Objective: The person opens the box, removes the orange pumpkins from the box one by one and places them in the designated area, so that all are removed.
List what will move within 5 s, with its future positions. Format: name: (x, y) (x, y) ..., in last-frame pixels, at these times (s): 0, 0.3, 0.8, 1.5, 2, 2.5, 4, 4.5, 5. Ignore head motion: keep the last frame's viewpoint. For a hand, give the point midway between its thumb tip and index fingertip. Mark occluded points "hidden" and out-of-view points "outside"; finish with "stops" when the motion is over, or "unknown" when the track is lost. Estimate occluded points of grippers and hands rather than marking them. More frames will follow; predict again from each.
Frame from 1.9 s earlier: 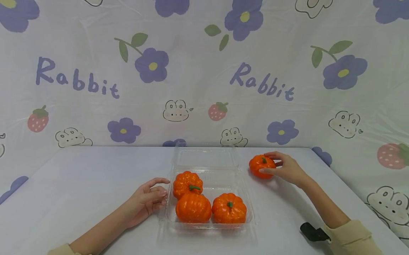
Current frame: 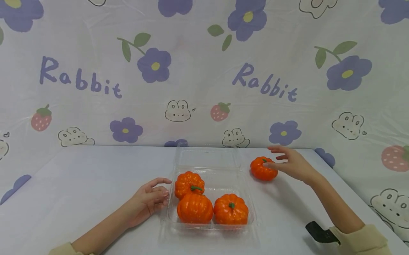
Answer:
right hand: (264, 154) (262, 153) (254, 157) (240, 172) (233, 185) (231, 196) (230, 198) (231, 194) (231, 191)

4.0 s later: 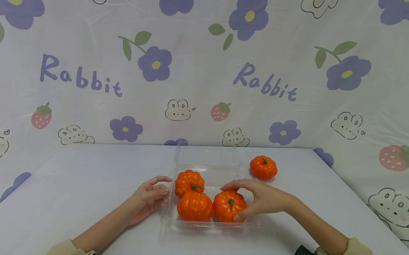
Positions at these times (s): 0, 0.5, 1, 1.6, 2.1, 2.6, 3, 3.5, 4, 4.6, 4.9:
small orange pumpkin: (230, 207) (231, 204) (230, 202) (232, 198) (233, 197) (235, 195) (238, 192) (245, 185) (252, 177) (261, 170) (267, 166)
right hand: (230, 196) (231, 192) (231, 189) (233, 187) (234, 186) (236, 185) (239, 182) (245, 175) (252, 168) (261, 162) (265, 158)

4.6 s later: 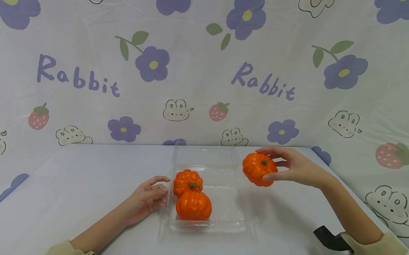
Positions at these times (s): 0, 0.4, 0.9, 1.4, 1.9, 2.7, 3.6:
small orange pumpkin: (259, 169) (265, 166) (272, 161) (279, 157) (285, 156) (292, 157) (297, 162)
right hand: (259, 162) (264, 157) (271, 153) (278, 150) (282, 148) (288, 149) (292, 154)

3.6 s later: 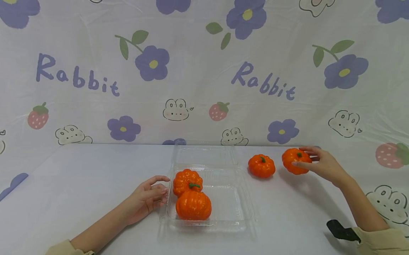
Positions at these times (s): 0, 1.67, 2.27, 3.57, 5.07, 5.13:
small orange pumpkin: (297, 161) (296, 169) stops
right hand: (292, 153) (293, 161) (293, 161) (294, 157) (269, 152) (268, 152)

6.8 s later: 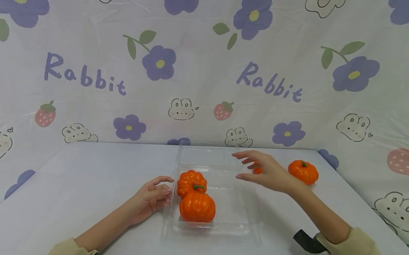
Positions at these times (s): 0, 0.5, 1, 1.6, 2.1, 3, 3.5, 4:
right hand: (236, 163) (223, 165) (212, 169) (206, 172) (202, 173) (198, 176) (199, 175) (198, 171)

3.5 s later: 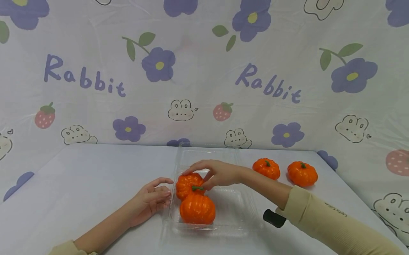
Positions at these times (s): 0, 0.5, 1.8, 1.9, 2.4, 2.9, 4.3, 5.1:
small orange pumpkin: (190, 184) (191, 180) (198, 171) (198, 171) (200, 168) (205, 165) (216, 168) (224, 170)
right hand: (198, 177) (197, 172) (202, 164) (202, 163) (206, 160) (210, 157) (219, 159) (225, 161)

